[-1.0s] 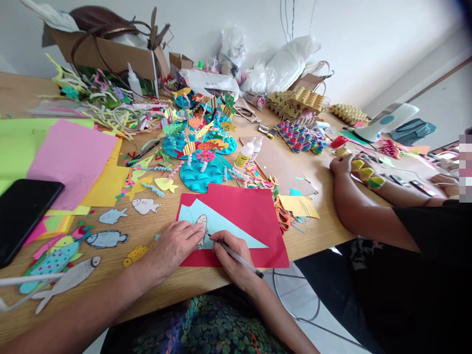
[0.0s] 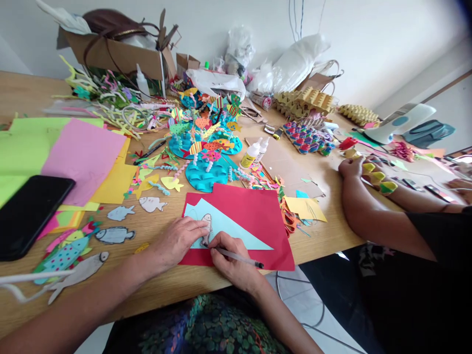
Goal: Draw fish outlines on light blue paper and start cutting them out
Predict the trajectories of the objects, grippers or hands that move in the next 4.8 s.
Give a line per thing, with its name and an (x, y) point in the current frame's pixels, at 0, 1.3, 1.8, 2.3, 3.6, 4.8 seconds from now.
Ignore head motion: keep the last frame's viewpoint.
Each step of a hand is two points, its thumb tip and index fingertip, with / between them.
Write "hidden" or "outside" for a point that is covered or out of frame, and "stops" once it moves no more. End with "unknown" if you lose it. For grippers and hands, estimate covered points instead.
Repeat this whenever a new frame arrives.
pen with black tip and cap: (236, 256) (233, 257) (238, 261) (246, 250) (246, 247) (245, 246)
small slim white paper fish: (206, 227) (207, 227) (206, 226) (206, 227) (164, 228) (205, 232)
left hand: (200, 234)/(208, 235) (203, 237)/(209, 234) (202, 238)/(209, 233) (200, 241)/(210, 233) (160, 238)/(173, 217) (195, 239)/(218, 225)
right hand: (215, 251)/(211, 252) (217, 251)/(212, 254) (221, 253)/(215, 256) (225, 237)/(222, 239) (226, 236)/(222, 234) (227, 230)/(224, 231)

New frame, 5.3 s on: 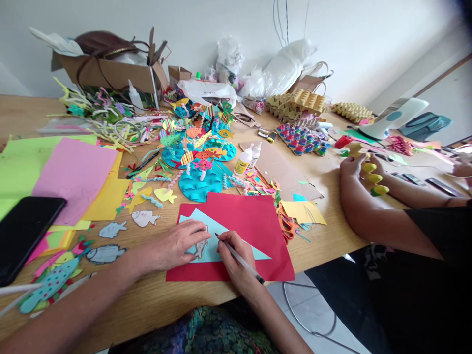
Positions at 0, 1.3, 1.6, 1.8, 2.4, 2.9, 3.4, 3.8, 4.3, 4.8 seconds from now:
pen with black tip and cap: (240, 258) (231, 257) (223, 249) stops
left hand: (190, 252)/(211, 240) (192, 255)/(208, 234) (191, 253)/(206, 234) (187, 246)/(201, 235) (182, 237)/(198, 238) (182, 238)/(197, 240) (179, 236)/(197, 241) (173, 236)/(196, 240) (176, 236)/(196, 243) (179, 237)/(198, 241)
right hand: (221, 243)/(217, 243) (216, 246)/(210, 240) (210, 245)/(206, 228) (208, 246)/(205, 227) unknown

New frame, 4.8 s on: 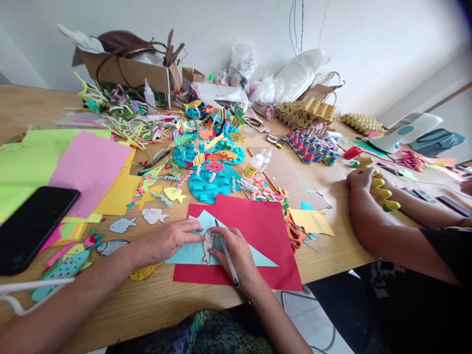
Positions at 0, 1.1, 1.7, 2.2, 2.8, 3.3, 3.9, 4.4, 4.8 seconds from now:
left hand: (187, 237)/(205, 242) (191, 235)/(205, 243) (201, 235)/(204, 240) (190, 238)/(202, 242) stops

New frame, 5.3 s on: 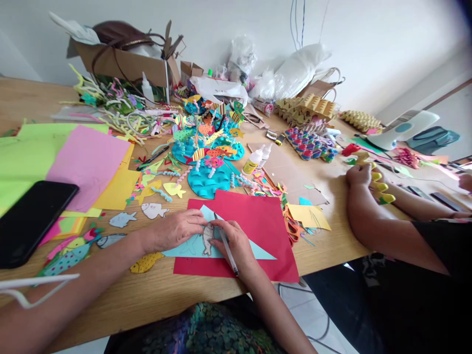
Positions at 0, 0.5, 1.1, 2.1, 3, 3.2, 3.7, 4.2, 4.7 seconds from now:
pen with black tip and cap: (226, 245) (229, 250) (230, 252) (229, 248) (234, 259) (237, 262) (235, 261) (235, 260) (243, 255)
right hand: (213, 240)/(209, 225) (215, 244)/(209, 229) (215, 241)/(212, 231) (212, 243)/(209, 243) (217, 253)/(213, 254) (219, 256)/(215, 257) (219, 256)/(215, 258) (219, 257)/(216, 260) (228, 240)/(222, 237)

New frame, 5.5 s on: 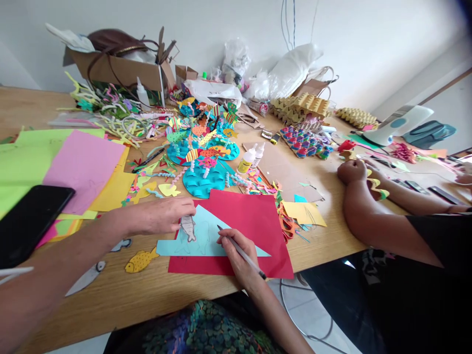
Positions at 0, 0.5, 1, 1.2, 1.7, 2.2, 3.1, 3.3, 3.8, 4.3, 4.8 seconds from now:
pen with black tip and cap: (242, 252) (230, 262) (230, 266) (230, 266) (229, 266) (228, 266) (252, 260) (257, 272) (249, 284) (244, 275) (236, 270)
small slim white paper fish: (188, 226) (179, 243) (176, 222) (176, 222) (176, 222) (176, 222) (176, 222) (176, 225) (176, 233) stops
left hand: (182, 222)/(189, 223) (180, 239)/(184, 249) (189, 252)/(183, 259) (185, 249)/(184, 260) (186, 249)/(184, 260) (185, 249)/(184, 259) (184, 248)/(185, 260) (176, 240)/(185, 250) (167, 233)/(186, 222) (175, 235)/(184, 223) (174, 234)/(177, 229)
right hand: (224, 239)/(218, 237) (213, 255)/(208, 258) (213, 259)/(208, 264) (213, 259)/(208, 263) (213, 259)/(208, 264) (211, 259)/(205, 262) (230, 250)/(228, 250) (235, 258)/(232, 261) (234, 262)/(225, 262) (230, 255)/(221, 254) (225, 255)/(217, 255)

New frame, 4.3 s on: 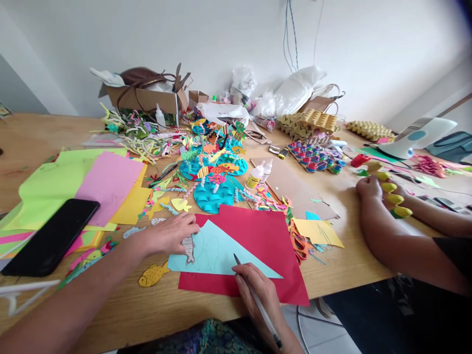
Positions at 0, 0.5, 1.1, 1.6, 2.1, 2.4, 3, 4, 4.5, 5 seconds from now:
pen with black tip and cap: (255, 297) (246, 291) (247, 295) (248, 294) (247, 292) (247, 295) (250, 298) (261, 294) (264, 291) (264, 290)
small slim white paper fish: (188, 247) (190, 248) (141, 242) (118, 247) (135, 251) (129, 252) (131, 252) (131, 257) (126, 261) (126, 261)
left hand: (185, 250)/(194, 238) (185, 248)/(188, 243) (140, 234)/(142, 237) (113, 248)/(125, 247) (118, 264)/(135, 248) (120, 262)/(132, 251) (123, 253)/(125, 258) (124, 256)/(135, 258) (126, 247)/(120, 264) unknown

